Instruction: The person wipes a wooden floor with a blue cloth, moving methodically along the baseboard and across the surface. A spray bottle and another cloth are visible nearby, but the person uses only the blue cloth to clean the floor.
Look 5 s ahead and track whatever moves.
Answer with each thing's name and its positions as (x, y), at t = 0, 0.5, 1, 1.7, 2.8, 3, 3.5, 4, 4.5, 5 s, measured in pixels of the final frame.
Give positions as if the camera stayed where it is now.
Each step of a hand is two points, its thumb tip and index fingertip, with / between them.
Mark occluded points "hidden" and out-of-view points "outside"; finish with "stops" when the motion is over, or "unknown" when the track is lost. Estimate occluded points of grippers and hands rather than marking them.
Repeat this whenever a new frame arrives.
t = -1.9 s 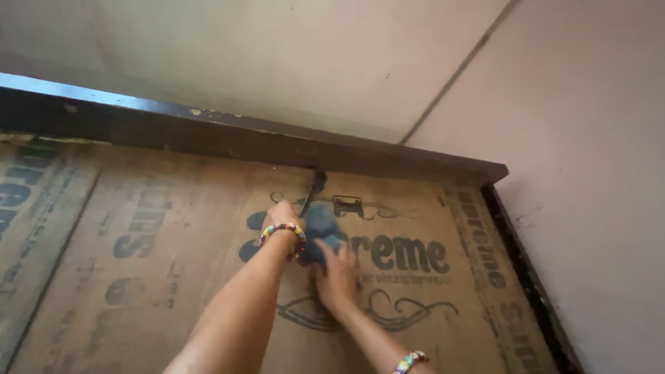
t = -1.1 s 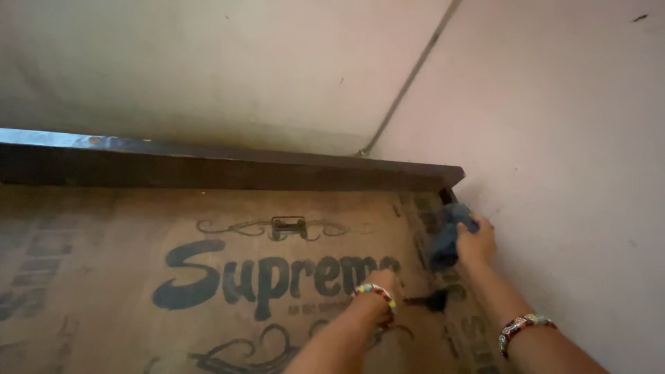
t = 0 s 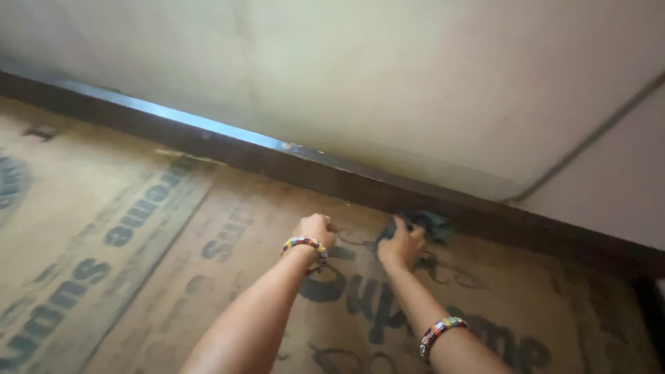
blue cloth: (421, 226) (323, 241) (307, 229) outside (163, 267) (181, 252) outside (268, 225) (352, 260) (315, 214)
left hand: (328, 235)/(336, 230) (269, 227)/(277, 217) (254, 234)/(263, 222) (146, 253)/(157, 255) (131, 285)/(131, 294) (120, 303)/(127, 301) (144, 291)/(148, 295) (189, 293)/(193, 288) (200, 276)/(207, 266) (226, 277)/(226, 266)
right hand: (390, 241)/(394, 219) (327, 256)/(336, 223) (296, 257)/(304, 227) outside (200, 278)/(165, 272) (228, 262)/(193, 246) outside (301, 237)/(288, 215) (331, 277)/(360, 260) (309, 217)/(336, 210)

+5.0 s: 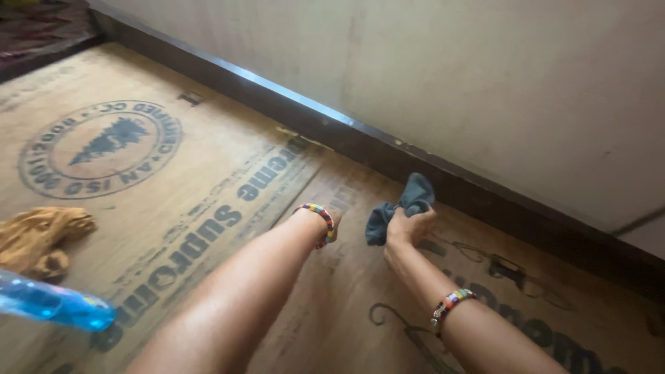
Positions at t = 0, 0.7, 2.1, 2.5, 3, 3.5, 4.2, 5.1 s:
blue cloth: (403, 208) (371, 270) (343, 210) (342, 201) (339, 212) (386, 188) (408, 117) (372, 213)
left hand: (328, 244)/(325, 236) (340, 255)/(343, 244) (265, 218)/(270, 207) (262, 218)/(268, 206) (260, 223)/(263, 218) (261, 222)/(263, 212) (289, 225)/(294, 207) (295, 225)/(302, 209)
right hand: (398, 209)/(423, 208) (393, 254)/(407, 246) (334, 216)/(357, 166) (324, 200)/(352, 172) (334, 208)/(341, 194) (385, 183)/(383, 175) (407, 100)/(407, 90) (399, 218)/(367, 205)

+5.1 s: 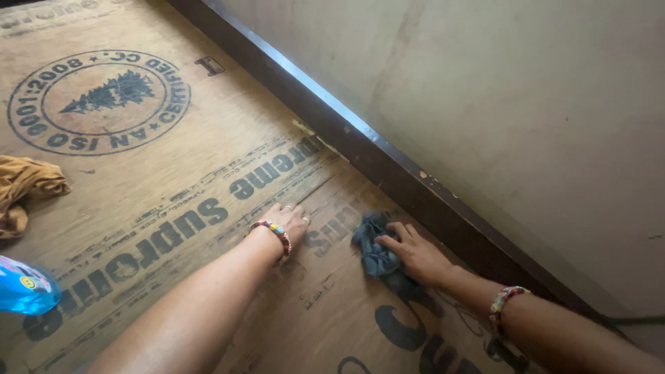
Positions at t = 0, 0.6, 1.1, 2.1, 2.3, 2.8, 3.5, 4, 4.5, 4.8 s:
blue cloth: (378, 249) (336, 257) (423, 143) (329, 268) (335, 262) (342, 250) (440, 195) (383, 180) (400, 265) (369, 208)
left hand: (290, 240)/(303, 222) (279, 236)/(287, 218) (270, 239)/(279, 214) (279, 242)/(289, 218) (276, 245)/(286, 221) (275, 243)/(284, 223) (273, 243)/(283, 222) (273, 241)/(283, 221) (271, 244)/(282, 223) (279, 241)/(286, 227)
right hand: (408, 264)/(375, 239) (337, 252)/(336, 238) (426, 133)/(437, 125) (349, 301)/(326, 250) (335, 310)/(317, 262) (362, 268)/(347, 258) (425, 210)/(410, 203) (408, 189)/(394, 175) (427, 292)/(393, 259) (388, 233)/(372, 204)

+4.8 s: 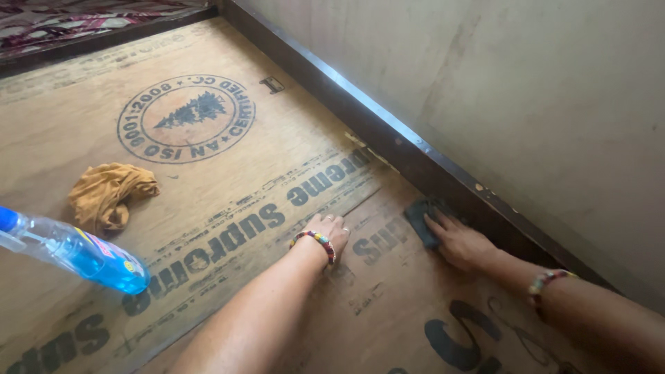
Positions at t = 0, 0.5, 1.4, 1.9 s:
blue cloth: (425, 221) (323, 230) (290, 259) (306, 224)
left hand: (338, 246)/(344, 234) (291, 238)/(289, 228) (244, 266)/(246, 247) (212, 286)/(207, 277)
right hand: (444, 248)/(428, 217) (329, 267)/(305, 240) (286, 307)/(251, 278) (291, 254)/(284, 214)

